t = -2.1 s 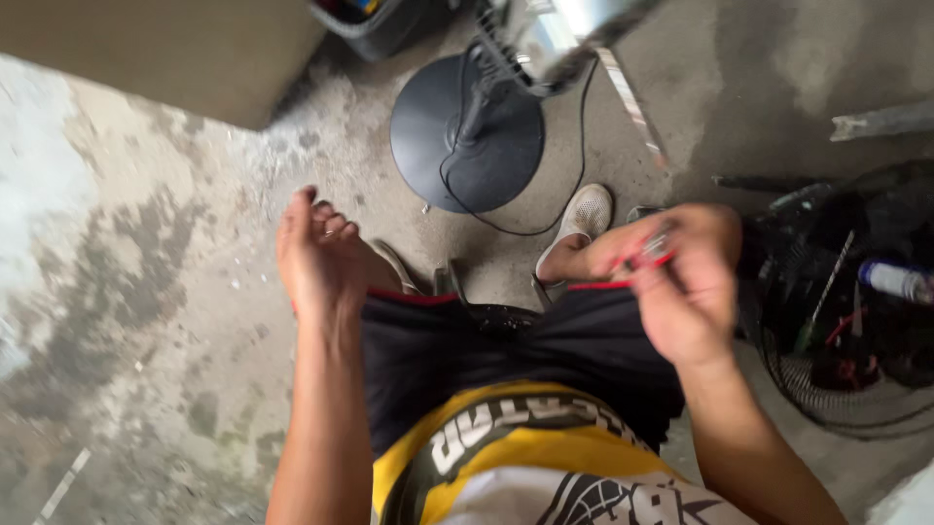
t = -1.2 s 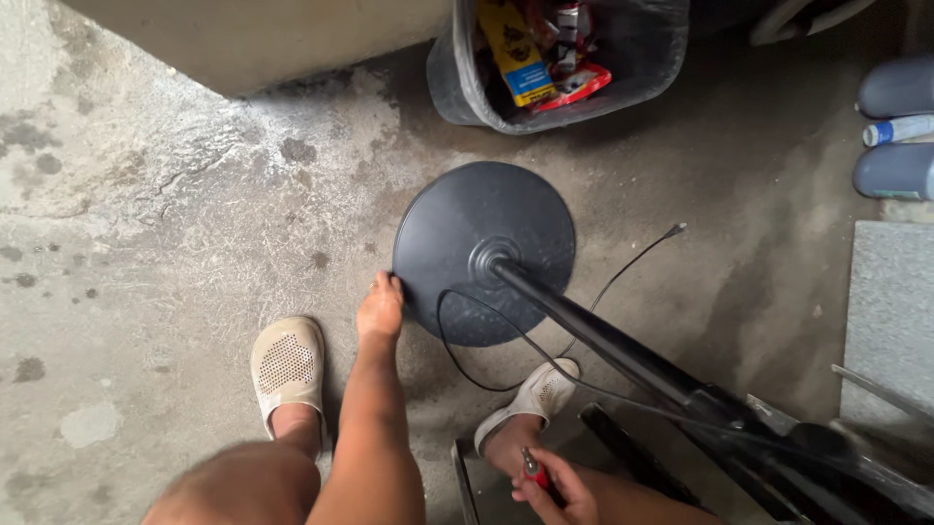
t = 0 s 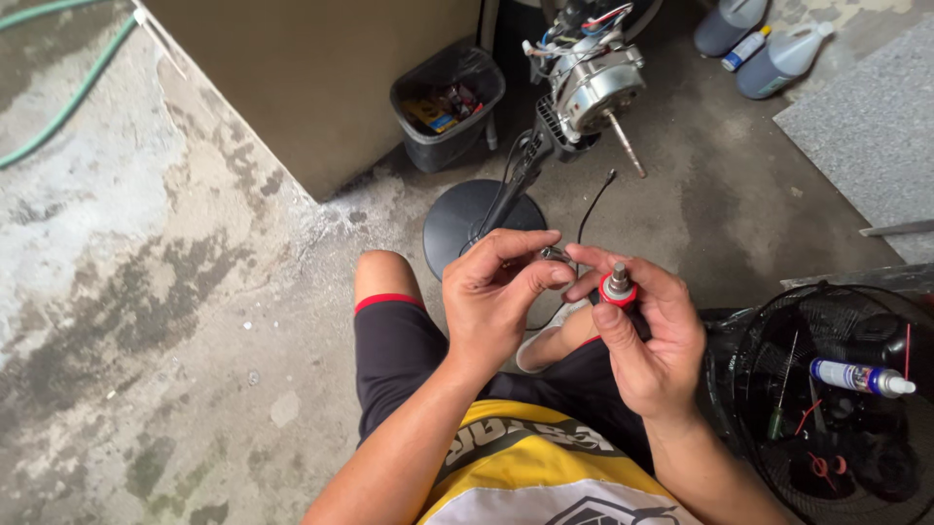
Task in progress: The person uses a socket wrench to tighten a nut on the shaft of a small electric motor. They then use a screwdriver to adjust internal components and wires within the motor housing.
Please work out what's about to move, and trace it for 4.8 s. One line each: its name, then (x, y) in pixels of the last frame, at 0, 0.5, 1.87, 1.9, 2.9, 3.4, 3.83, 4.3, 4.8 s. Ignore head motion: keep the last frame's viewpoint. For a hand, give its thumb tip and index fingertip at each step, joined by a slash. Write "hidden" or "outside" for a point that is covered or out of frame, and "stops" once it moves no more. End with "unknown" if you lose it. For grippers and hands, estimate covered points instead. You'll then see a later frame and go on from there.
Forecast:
red and black stubby ratchet driver: (619, 290) (614, 279) (612, 290) (612, 290) (626, 283) (627, 302) (602, 284) (603, 285) (635, 280)
small silver metal socket: (553, 254) (555, 232) (568, 239) (569, 238) (587, 245) (583, 259) (582, 243) (573, 231) (587, 254)
left hand: (560, 267)/(554, 240) (573, 251)/(558, 220) (552, 227)/(556, 215) (553, 228)/(557, 215) (566, 234)/(563, 236) (570, 244)/(564, 245) (560, 230)/(565, 228) (555, 229)/(560, 230) (567, 252)/(568, 258)
right hand: (601, 309)/(616, 261) (601, 300)/(615, 249) (592, 294)/(594, 254) (591, 294)/(594, 254) (625, 286)/(632, 251) (609, 305)/(624, 265) (607, 297)/(587, 259) (587, 293)/(585, 254) (618, 291)/(608, 253)

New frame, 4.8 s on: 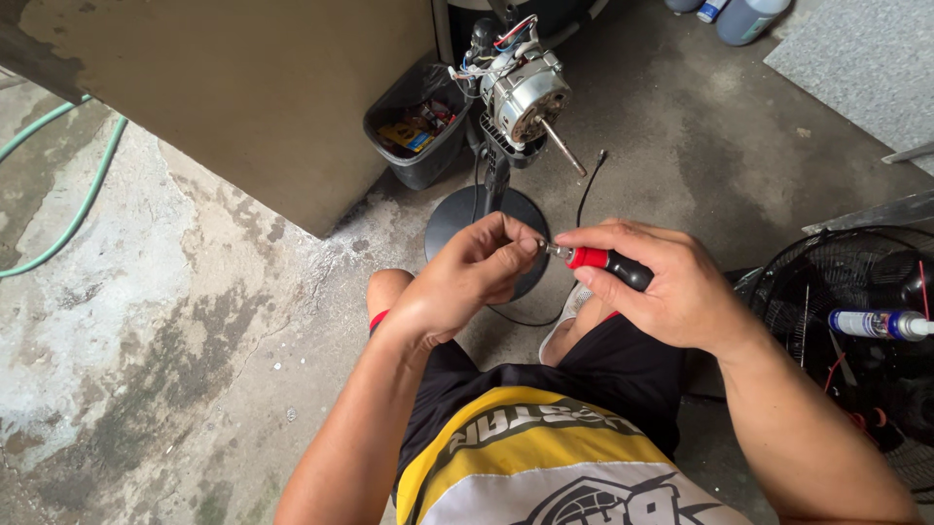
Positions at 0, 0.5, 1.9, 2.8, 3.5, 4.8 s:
red and black stubby ratchet driver: (598, 261) (589, 282) (553, 281) (553, 272) (605, 301) (615, 308)
small silver metal socket: (543, 245) (541, 268) (514, 236) (530, 234) (537, 253) (551, 268)
left hand: (527, 245)/(532, 250) (525, 263)/(524, 259) (494, 228)/(493, 203) (522, 245)/(527, 231) (535, 254)/(541, 245) (536, 256)/(545, 265)
right hand: (584, 275)/(565, 239) (570, 297)/(572, 265) (558, 277)/(548, 262) (564, 278)/(545, 246) (578, 304)/(572, 259) (596, 317)/(582, 272)

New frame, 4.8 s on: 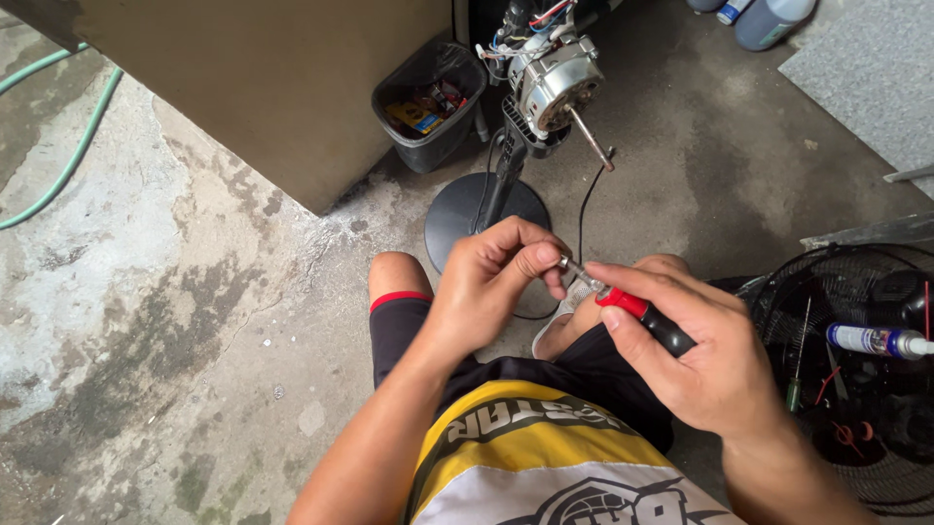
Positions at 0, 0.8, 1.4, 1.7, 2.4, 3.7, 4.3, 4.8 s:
red and black stubby ratchet driver: (632, 308) (602, 299) (603, 300) (594, 296) (628, 291) (647, 126) (634, 59) (647, 55)
small silver metal socket: (566, 262) (561, 267) (557, 241) (559, 243) (629, 264) (628, 93) (633, 1) outside
pedestal fan with exposed silver motor: (552, 82) (552, 82) (552, 82) (552, 82) (552, 82) (552, 82) (538, 19) (516, 6)
left hand: (552, 250)/(559, 259) (555, 259)/(556, 253) (558, 253)/(550, 226) (564, 248)/(569, 226) (626, 271)/(622, 250) (601, 108)/(613, 104) (542, 81)/(506, 5) (556, 81)/(521, 26)
right hand: (611, 316)/(601, 269) (608, 307)/(577, 278) (585, 300)/(595, 262) (602, 308)/(601, 277) (618, 309)/(648, 275) (618, 119)/(630, 101) (615, 48)/(622, 53) (625, 49)/(628, 51)

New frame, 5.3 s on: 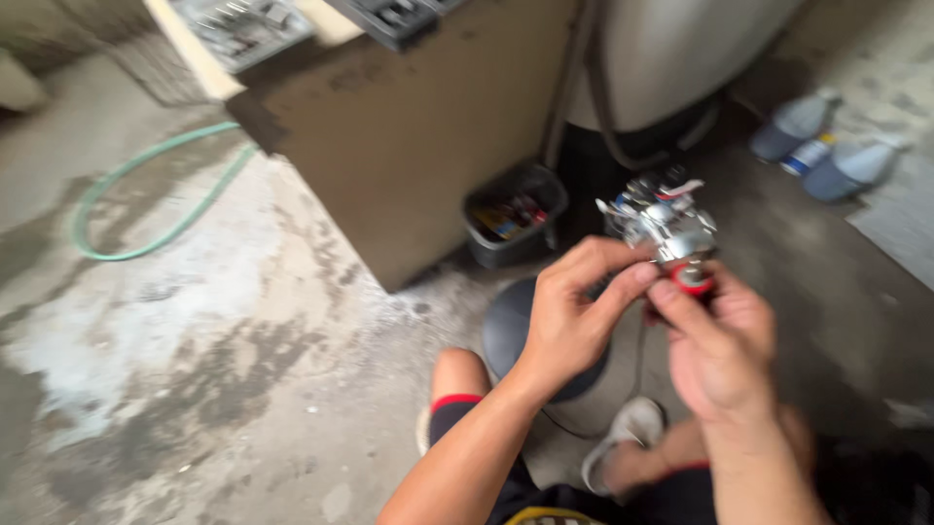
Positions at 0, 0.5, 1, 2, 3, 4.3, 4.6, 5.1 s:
red and black stubby ratchet driver: (695, 281) (554, 334) (574, 384) (573, 351) (498, 338) (606, 319) (608, 312) (614, 301)
left hand: (639, 272)/(636, 242) (356, 98)/(360, 102) outside (544, 295)/(534, 279) (467, 301)/(466, 287) (478, 186)/(483, 180) (482, 177)/(482, 172) (486, 185)/(481, 174)
right hand: (669, 289)/(675, 273) (540, 347)/(537, 327) (558, 389)/(564, 376) (554, 355)/(543, 325) (497, 347)/(490, 319) (605, 330)/(595, 294) (606, 325)/(597, 289) (613, 313)/(604, 280)

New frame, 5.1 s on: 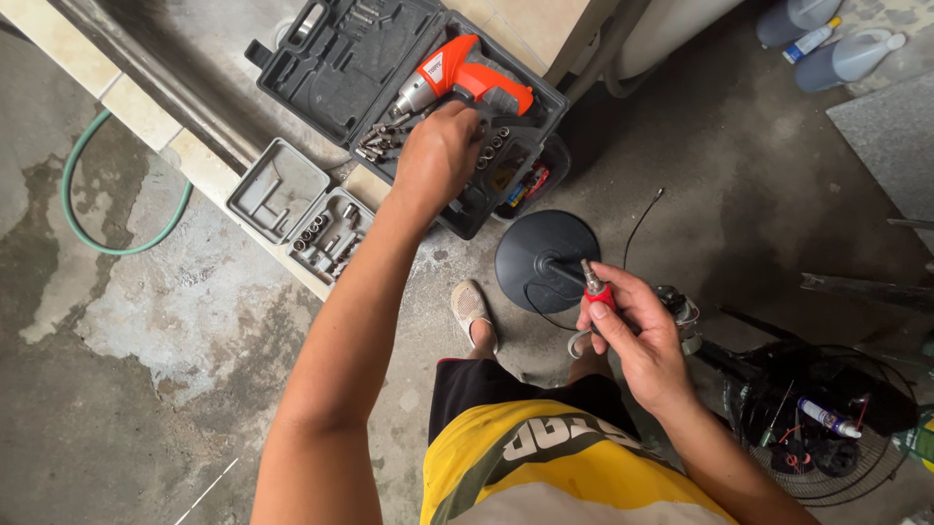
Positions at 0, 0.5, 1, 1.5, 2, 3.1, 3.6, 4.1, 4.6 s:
red and black stubby ratchet driver: (598, 296) (570, 296) (505, 322) (516, 320) (470, 335) (480, 345) (447, 342) (460, 362) (600, 333)
small silver metal socket: hidden hidden hidden hidden hidden (346, 325) (394, 291) (425, 283) (600, 314)
left hand: (475, 144)/(469, 135) (472, 195)/(469, 174) (364, 295)/(352, 293) (304, 279)/(273, 266) (320, 230)/(305, 224) (333, 334)/(350, 302) (390, 308)/(395, 271) (423, 301)/(423, 275) (604, 348)/(603, 319)
right hand: (597, 310)/(592, 273) (571, 309)/(563, 270) (507, 339)/(493, 301) (519, 335)/(506, 297) (472, 351)/(456, 314) (484, 364)/(469, 319) (447, 360)/(433, 307) (447, 356)/(440, 322) (598, 350)/(599, 318)

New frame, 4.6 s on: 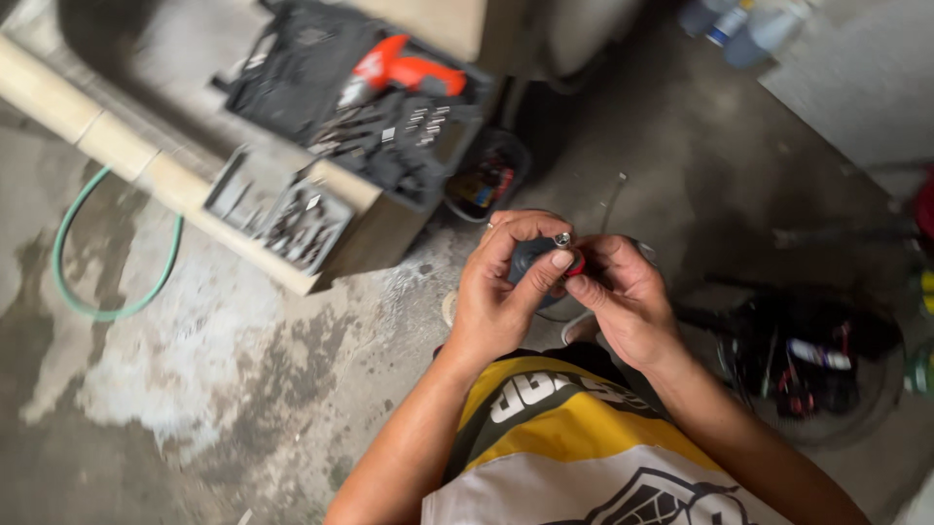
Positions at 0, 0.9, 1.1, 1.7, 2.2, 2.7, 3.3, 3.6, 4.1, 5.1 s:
red and black stubby ratchet driver: (574, 264) (673, 301) (675, 295) (676, 301) (680, 295) (688, 294) (644, 294) (545, 311) (520, 326) (512, 312)
small silver metal socket: (563, 239) (650, 271) (653, 272) (655, 269) (653, 270) (663, 269) (627, 269) hidden hidden hidden
pedestal fan with exposed silver motor: (613, 274) (620, 252) (626, 255) (632, 254) (637, 255) (633, 260) (637, 295) stops
left hand: (566, 258)/(561, 235) (629, 274)/(617, 212) (627, 277)/(623, 220) (632, 277)/(627, 223) (634, 279)/(628, 223) (628, 282)/(636, 243) (627, 269)/(627, 259) (459, 299)/(449, 288) (344, 339)/(334, 344) (339, 288)/(332, 290)
right hand: (574, 279)/(570, 252) (664, 308)/(673, 293) (667, 302)/(676, 286) (686, 294)/(667, 290) (672, 298)/(674, 287) (682, 304)/(690, 276) (630, 301)/(632, 272) (542, 323)/(527, 294) (518, 340)/(501, 312) (509, 327)/(494, 296)

